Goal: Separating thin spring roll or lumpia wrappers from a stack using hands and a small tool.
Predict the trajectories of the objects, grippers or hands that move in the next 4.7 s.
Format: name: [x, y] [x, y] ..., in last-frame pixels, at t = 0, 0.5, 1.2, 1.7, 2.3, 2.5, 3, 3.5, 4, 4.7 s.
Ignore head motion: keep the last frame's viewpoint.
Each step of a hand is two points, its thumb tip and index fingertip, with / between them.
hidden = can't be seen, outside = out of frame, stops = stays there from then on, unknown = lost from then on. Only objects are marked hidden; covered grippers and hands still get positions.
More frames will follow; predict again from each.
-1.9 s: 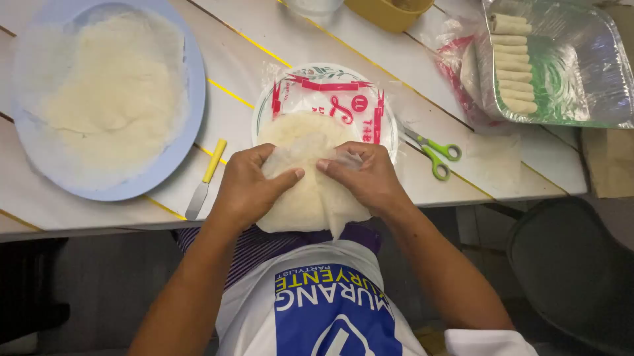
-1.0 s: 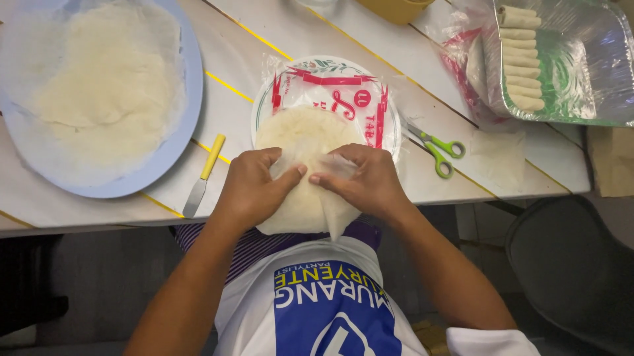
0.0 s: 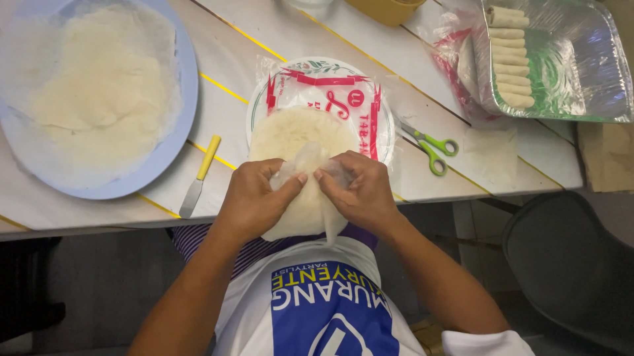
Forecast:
thin translucent lumpia wrapper: [327, 190] [323, 191] [322, 194] [321, 195] [323, 195] [325, 195] [328, 195] [351, 180] [380, 185] [375, 182]
stack of round lumpia wrappers: [302, 197] [302, 196] [300, 198] [299, 197] [300, 199] [300, 199] [303, 200] [325, 189] [361, 196] [346, 192]
left hand: [298, 175]/[297, 181] [296, 174]/[294, 183] [294, 177]/[293, 187] [292, 180]/[295, 188] [295, 176]/[297, 185] [296, 177]/[298, 186] [298, 176]/[300, 183] [331, 164]/[327, 163] [363, 166]/[357, 160] [348, 161]/[342, 159]
right hand: [317, 170]/[324, 171] [312, 173]/[310, 165] [316, 170]/[315, 169] [311, 176]/[310, 173] [318, 171]/[319, 172] [322, 171]/[320, 173] [325, 171]/[322, 171] [342, 173]/[350, 160] [372, 164]/[373, 166] [374, 162]/[371, 160]

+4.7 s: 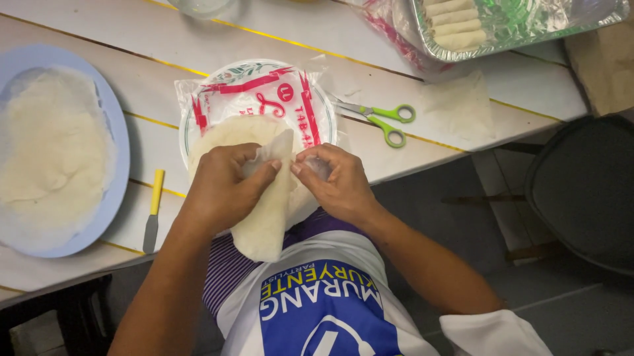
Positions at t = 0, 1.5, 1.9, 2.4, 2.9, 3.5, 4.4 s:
small yellow-handled spatula knife: [155, 212] [155, 212] [155, 210] [155, 208] [155, 206] [159, 207] [183, 228]
thin translucent lumpia wrapper: [303, 181] [291, 170] [284, 173] [271, 169] [248, 160] [254, 156] [262, 151]
stack of round lumpia wrappers: [266, 202] [249, 200] [238, 194] [254, 179] [253, 173] stops
left hand: [271, 167]/[270, 165] [249, 167]/[251, 167] [224, 166]/[227, 167] [203, 156]/[199, 144] [157, 217]/[138, 200] [154, 219]/[141, 202] [183, 220]/[181, 217]
right hand: [294, 162]/[294, 159] [281, 170]/[286, 142] [283, 183]/[281, 137] [261, 166]/[251, 126] [244, 156]/[234, 118] [260, 148]/[254, 111] [267, 139]/[265, 112]

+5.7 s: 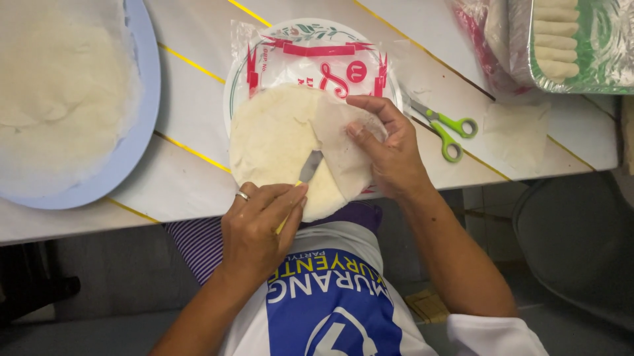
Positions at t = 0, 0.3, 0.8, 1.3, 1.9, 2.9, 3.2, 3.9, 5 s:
small yellow-handled spatula knife: [298, 186] [300, 184] [298, 184] [298, 185] [291, 180] [301, 178] [303, 173] [271, 163] [267, 164]
thin translucent lumpia wrapper: [344, 140] [342, 140] [341, 140] [343, 139] [342, 138] [340, 141] [337, 141] [338, 137] [330, 136]
left hand: [302, 198]/[305, 189] [302, 193]/[307, 188] [301, 192]/[304, 183] [305, 190]/[305, 180] [295, 190]/[297, 179] [314, 176]/[314, 167] [311, 175]/[313, 168] [276, 170]/[277, 161] [265, 170]/[278, 161]
right hand: [354, 125]/[357, 97] [352, 126]/[353, 99] [349, 124]/[353, 101] [349, 122]/[352, 100] [355, 122]/[357, 99] [320, 167]/[333, 139] [326, 151]/[332, 140] [333, 134]/[334, 132] [320, 134]/[323, 134]

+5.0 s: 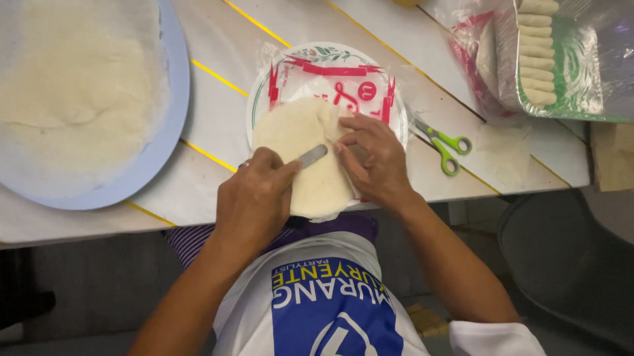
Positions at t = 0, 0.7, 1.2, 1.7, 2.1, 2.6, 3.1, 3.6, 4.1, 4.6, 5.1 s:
small yellow-handled spatula knife: [290, 169] [288, 170] [288, 168] [288, 167] [288, 168] [287, 169] [288, 168] [276, 167] [222, 166] [220, 180] [220, 180]
stack of round lumpia wrappers: [310, 160] [310, 160] [310, 160] [310, 160] [310, 160] [310, 160] [310, 160] [310, 160] [310, 160] [315, 164] [316, 175]
left hand: [288, 174]/[300, 166] [285, 176]/[293, 170] [282, 175]/[292, 168] [282, 175]/[292, 169] [283, 176]/[291, 168] [283, 176]/[292, 167] [282, 177]/[291, 168] [267, 174]/[279, 166] [224, 181]/[222, 168] [320, 127]/[313, 120] [325, 135]/[324, 132]
right hand: [337, 143]/[340, 144] [319, 150]/[339, 111] [332, 146]/[342, 98] [351, 133]/[349, 117] [340, 117]/[337, 111] [327, 141]/[337, 123] [338, 139]/[341, 128] [336, 137]/[336, 129] [337, 135]/[336, 126] [344, 141]/[345, 129] [352, 134]/[350, 128]

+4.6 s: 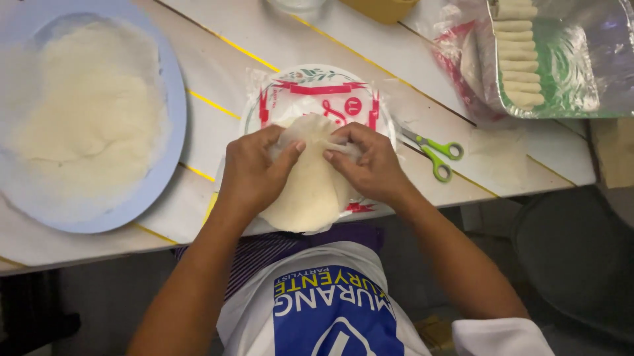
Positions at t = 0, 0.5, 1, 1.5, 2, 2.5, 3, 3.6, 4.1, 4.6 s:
thin translucent lumpia wrapper: [335, 154] [339, 160] [333, 163] [328, 165] [327, 169] [327, 172] [331, 171] [336, 168] stops
stack of round lumpia wrappers: [305, 178] [311, 188] [317, 191] [317, 193] [321, 195] [324, 197] [324, 195] stops
left hand: [301, 144]/[295, 137] [305, 150]/[305, 148] [302, 155]/[301, 154] [303, 156]/[302, 155] [302, 161]/[301, 161] [305, 162]/[302, 162] [301, 166]/[300, 165] [300, 167]/[300, 168] [297, 168]/[298, 176] [310, 149]/[308, 150]
right hand: [327, 155]/[328, 143] [333, 148]/[332, 142] [327, 154]/[328, 136] [328, 153]/[326, 140] [331, 149]/[330, 145] [330, 154]/[328, 148] [339, 143]/[340, 146] [349, 134]/[346, 137] [361, 129]/[357, 133] [354, 139]/[354, 138]

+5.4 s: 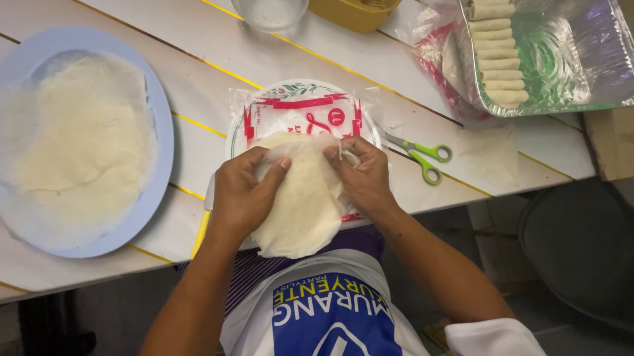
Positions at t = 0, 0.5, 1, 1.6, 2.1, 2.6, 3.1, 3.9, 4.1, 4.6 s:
thin translucent lumpia wrapper: [320, 171] [319, 165] [324, 164] [343, 157] [305, 169] [287, 165] [292, 168] [301, 131] [292, 126] [272, 124]
left hand: [280, 161]/[281, 165] [269, 159]/[271, 164] [264, 163]/[264, 166] [279, 159]/[265, 142] [283, 154]/[276, 152] [251, 141]/[246, 145] [265, 148]/[261, 154] [286, 111]/[285, 112] [267, 94]/[267, 95] [236, 88]/[237, 92]
right hand: [325, 148]/[329, 152] [342, 140]/[343, 146] [351, 131]/[351, 141] [349, 130]/[351, 130] [330, 138]/[321, 133] [324, 155]/[321, 142] [314, 175]/[312, 148] [316, 136]/[326, 140] [325, 111]/[324, 117] [315, 110]/[302, 120]

